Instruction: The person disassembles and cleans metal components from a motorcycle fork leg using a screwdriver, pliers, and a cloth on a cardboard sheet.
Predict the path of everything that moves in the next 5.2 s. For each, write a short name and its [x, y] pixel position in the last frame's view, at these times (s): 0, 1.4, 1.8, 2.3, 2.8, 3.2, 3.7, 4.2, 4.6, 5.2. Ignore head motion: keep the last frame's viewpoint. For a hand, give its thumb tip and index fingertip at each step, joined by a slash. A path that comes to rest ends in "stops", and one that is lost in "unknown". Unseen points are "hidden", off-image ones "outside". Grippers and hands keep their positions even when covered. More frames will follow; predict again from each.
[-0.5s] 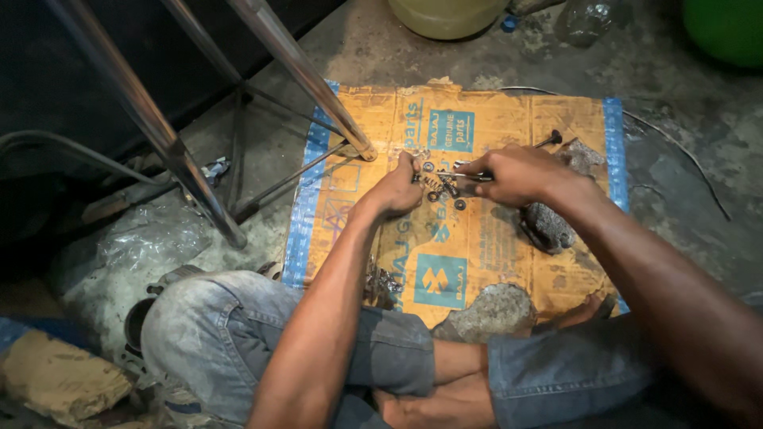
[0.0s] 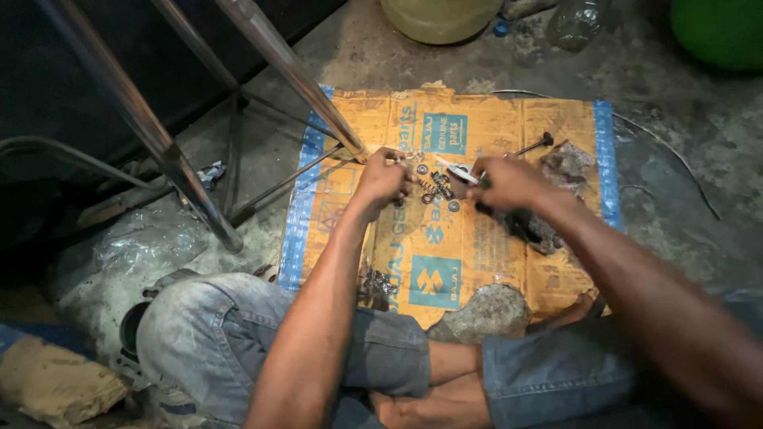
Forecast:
dirty grey cloth: [554, 191] [467, 207] [468, 197] [455, 196] [482, 182] [461, 198] [464, 189] [489, 185] [494, 187] [457, 199]
red-handled pliers: [475, 178] [527, 181] stops
left hand: [406, 162]/[404, 156] [414, 133]/[439, 146] [453, 151]/[487, 157] [440, 167]/[440, 163] [433, 149]/[447, 142] [437, 162]/[450, 158] [418, 139]/[446, 144] [403, 136]/[442, 154] [383, 134]/[453, 139] [415, 142]/[454, 145]
right hand: [468, 195]/[474, 183] [432, 163]/[429, 147] [461, 124]/[450, 103] [442, 162]/[437, 126] [425, 176]/[412, 136] [446, 166]/[447, 129] [446, 171]/[436, 155] [427, 178]/[413, 165] [447, 174]/[432, 151] [444, 175]/[423, 153]

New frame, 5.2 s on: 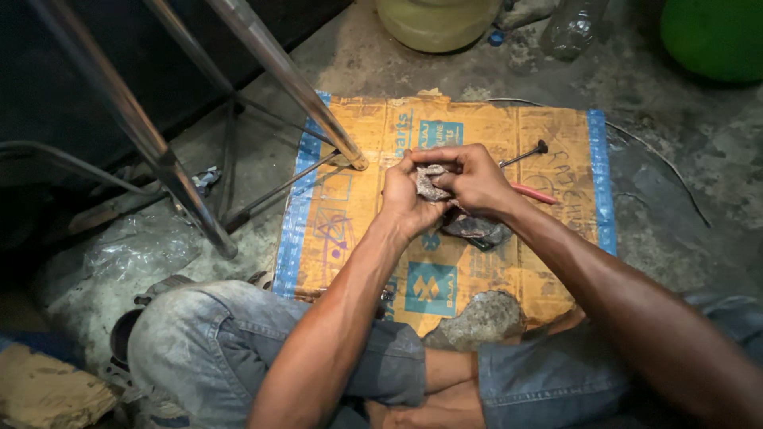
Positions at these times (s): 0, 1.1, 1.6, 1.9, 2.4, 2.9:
dirty grey cloth: [453, 205] [452, 203] [472, 188] [458, 207] [461, 198] [453, 198]
left hand: [411, 147]/[449, 151] [422, 141]/[446, 148] [421, 155]/[436, 150] [416, 149]/[429, 140] [429, 152]/[437, 168] [424, 147]/[433, 166]
right hand: [440, 180]/[419, 158] [449, 177]/[438, 168] [480, 145]/[464, 134] [457, 182]/[434, 162] [461, 155]/[446, 146] [459, 162]/[453, 139]

